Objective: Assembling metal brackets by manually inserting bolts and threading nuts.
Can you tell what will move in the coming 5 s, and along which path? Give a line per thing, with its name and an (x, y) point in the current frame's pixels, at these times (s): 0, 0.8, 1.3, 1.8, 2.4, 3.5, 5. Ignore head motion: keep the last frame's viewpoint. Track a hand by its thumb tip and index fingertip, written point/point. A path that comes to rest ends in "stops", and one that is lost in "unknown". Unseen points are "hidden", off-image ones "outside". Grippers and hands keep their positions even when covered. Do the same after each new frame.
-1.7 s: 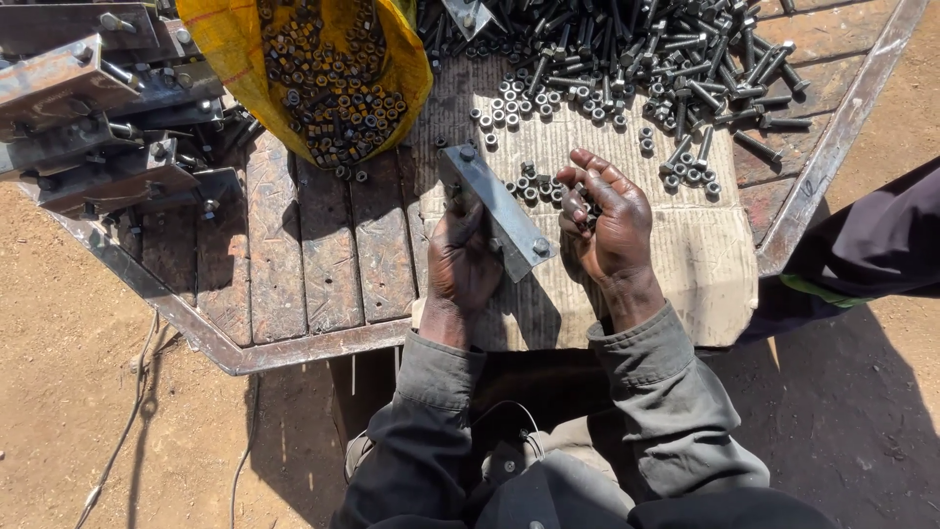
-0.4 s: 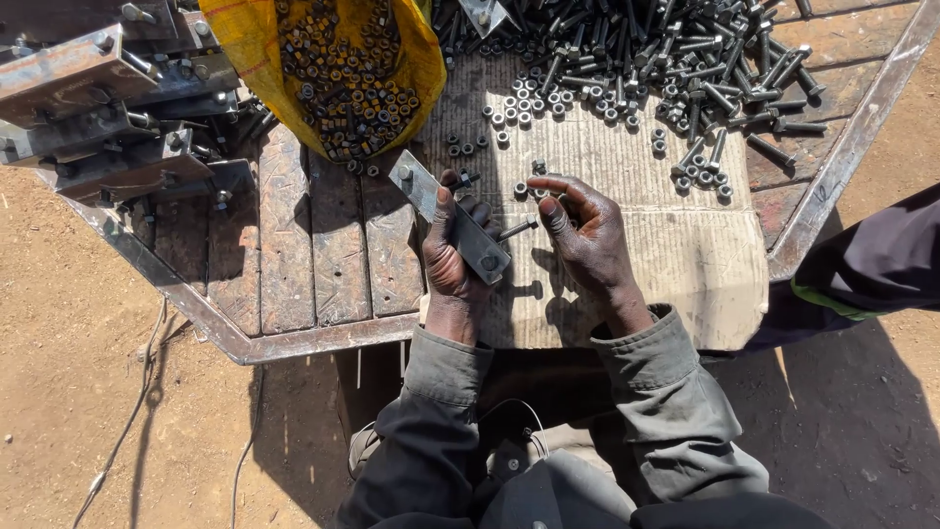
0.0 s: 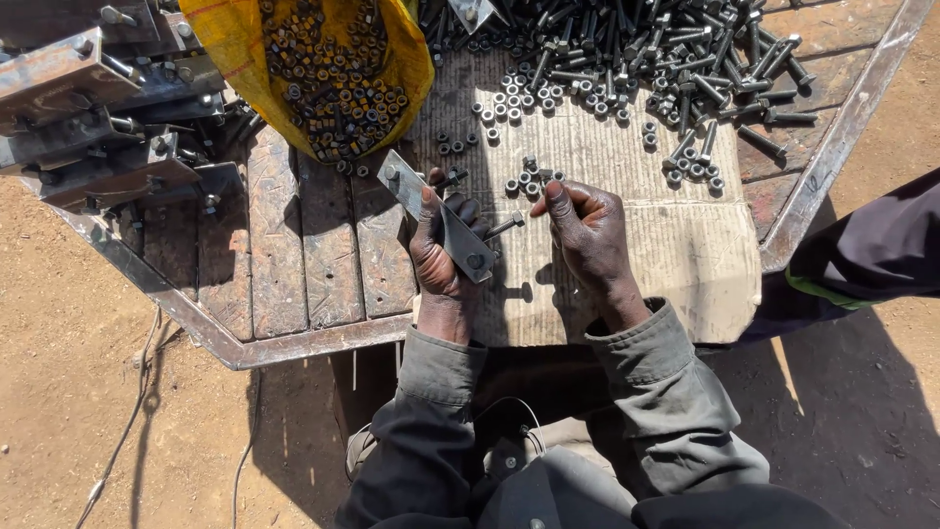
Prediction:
steel angle bracket with bolts: (438, 216) (440, 217) (444, 216) (449, 211) (491, 226) (493, 232) (492, 235)
left hand: (427, 193)/(440, 172) (426, 193)/(441, 175) (434, 186)/(445, 203) (462, 180)/(454, 164) (483, 189)/(456, 145) (503, 236)/(482, 151) (508, 245)/(490, 152)
right hand: (548, 183)/(535, 213) (540, 196)/(539, 234) (515, 202)/(509, 220) (498, 263)/(507, 258) (622, 174)/(612, 173) (518, 172)/(534, 159) (522, 171)/(529, 178)

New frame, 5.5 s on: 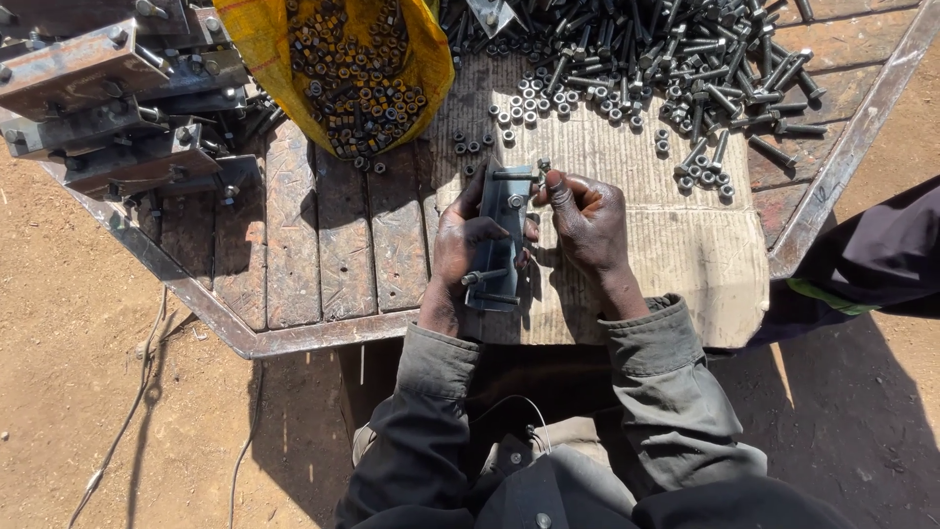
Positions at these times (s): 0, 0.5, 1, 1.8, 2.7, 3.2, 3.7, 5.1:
steel angle bracket with bolts: (501, 238) (497, 238) (499, 238) (501, 239) (509, 239) (513, 240) (508, 238) (487, 226)
handful of steel nuts: hidden hidden hidden hidden (568, 196) (567, 198) (566, 200) (582, 241)
left hand: (518, 243)/(503, 157) (513, 238)/(497, 155) (515, 241)/(506, 159) (513, 243)/(502, 160) (519, 247)/(500, 159) (522, 251)/(508, 161) (521, 249)/(503, 159) (492, 212)/(441, 159)
right hand: (547, 170)/(537, 197) (565, 155)/(550, 190) (541, 163)/(533, 175) (565, 150)/(552, 183) (526, 183)/(548, 156) (554, 166)/(548, 212) (528, 185)/(540, 179) (603, 196)/(557, 197)

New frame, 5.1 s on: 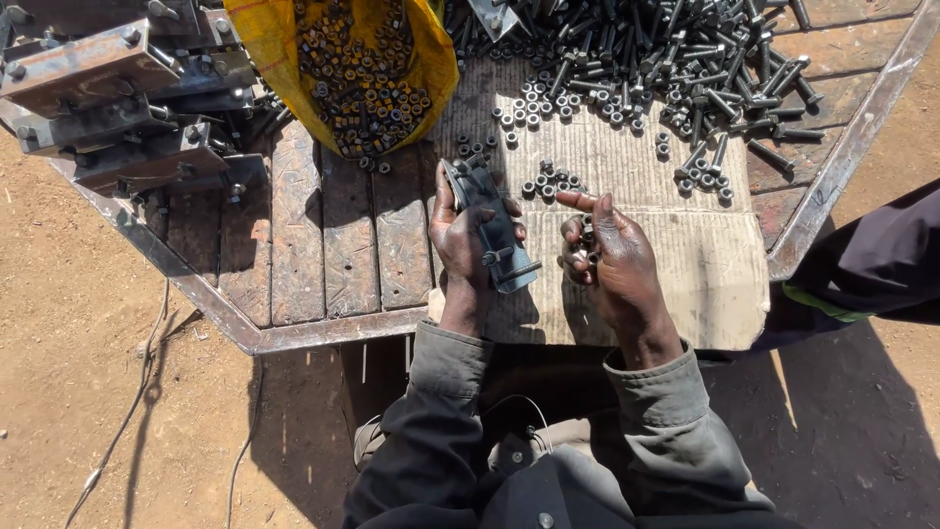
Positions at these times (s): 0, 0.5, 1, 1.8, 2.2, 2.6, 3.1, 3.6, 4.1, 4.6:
handful of steel nuts: (586, 240) (585, 262) (582, 273) (582, 274) (582, 275) (580, 272) (583, 271) hidden hidden hidden
left hand: (497, 211)/(446, 159) (496, 211)/(448, 158) (496, 211)/(450, 156) (485, 194)/(497, 191) (474, 197)/(490, 196) (477, 196)/(486, 196) (481, 199)/(487, 203) (485, 202)/(491, 206) (485, 200)/(494, 200) (483, 201)/(490, 196)
right hand: (607, 195)/(561, 196) (564, 252)/(557, 230) (531, 271)/(547, 255) (541, 241)/(536, 241) (541, 257)/(542, 270) (528, 262)/(531, 258) (530, 266)/(531, 236) (525, 274)/(527, 256) (549, 253)/(548, 281) (542, 266)/(560, 222)

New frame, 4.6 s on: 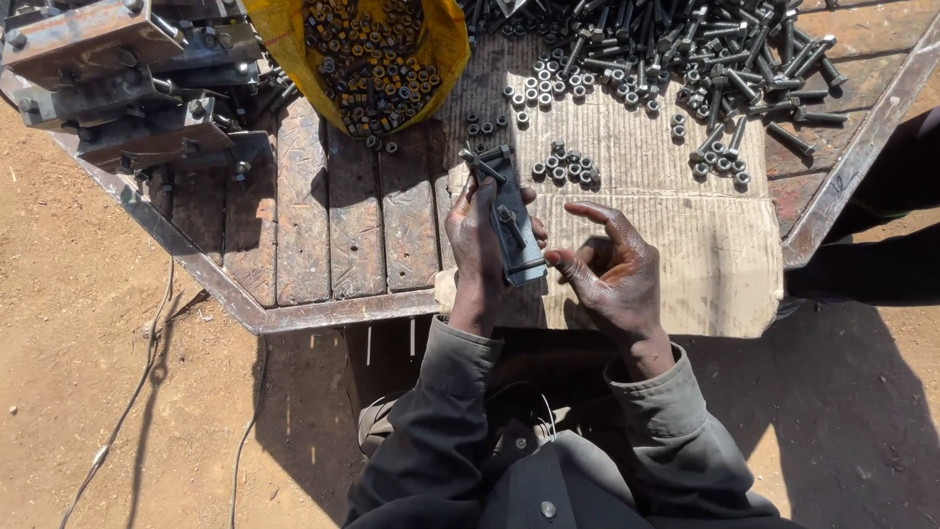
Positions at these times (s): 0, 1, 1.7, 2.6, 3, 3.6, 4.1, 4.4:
steel angle bracket with bolts: (510, 216) (509, 217) outside outside stops
steel angle bracket with bolts: hidden hidden hidden hidden outside (536, 160) (526, 250) (526, 249)
handful of steel nuts: hidden hidden hidden hidden hidden (689, 205) (622, 203) (611, 195)
left hand: (494, 183)/(501, 178) (494, 185)/(501, 174) outside outside outside (521, 134)/(521, 130) (509, 196)/(531, 194) (506, 194)/(528, 196)
right hand: (553, 249)/(573, 205) (581, 214)/(567, 232) (593, 211)/(584, 225) (601, 175)/(601, 193) (594, 178)/(596, 200) (691, 182)/(699, 150) (629, 177)/(618, 162) (636, 160)/(589, 189)

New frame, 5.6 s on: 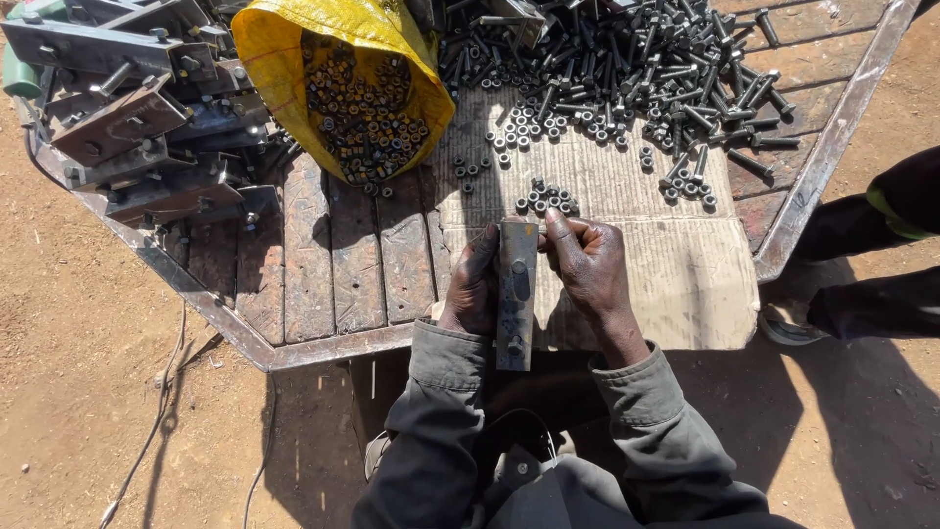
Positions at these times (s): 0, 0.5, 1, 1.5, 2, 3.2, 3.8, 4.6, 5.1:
steel angle bracket with bolts: (515, 294) (506, 287) (503, 289) (499, 292) (503, 291) (504, 293) (492, 286) stops
left hand: (501, 221)/(523, 223) (483, 221)/(509, 219) (479, 224)/(508, 226) (478, 226)/(508, 230) (480, 227)/(509, 231) (481, 224)/(506, 231) (471, 220)/(496, 232) (471, 239)/(476, 246) (464, 237)/(477, 229)
right hand: (543, 210)/(538, 243) (559, 203)/(541, 226) (551, 205)/(535, 219) (543, 213)/(529, 230) (544, 206)/(530, 234) (535, 211)/(527, 236) (567, 204)/(572, 189) (521, 243)/(533, 237) (531, 211)/(522, 253)

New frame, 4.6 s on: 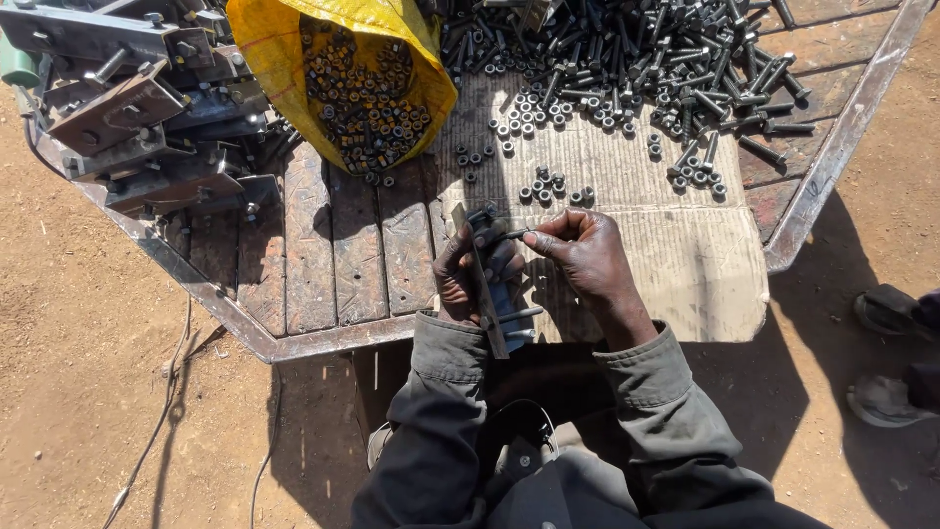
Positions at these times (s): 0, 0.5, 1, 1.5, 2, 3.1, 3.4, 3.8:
steel angle bracket with bolts: (493, 284) (490, 281) (488, 276) (489, 273) (492, 274) (506, 255) (530, 244) (485, 235)
left hand: (473, 230)/(479, 237) (466, 228)/(479, 220) (458, 220)/(467, 222) (461, 217)/(466, 222) (467, 220)/(475, 219) (488, 206)/(508, 209) (546, 230)/(522, 236) (491, 229)/(498, 226)
right hand: (525, 234)/(537, 228) (535, 201)/(526, 245) (534, 208)/(525, 233) (522, 203)/(522, 238) (521, 211)/(524, 226) (530, 301)/(530, 297) (545, 292)/(545, 275) (582, 277)/(573, 270)

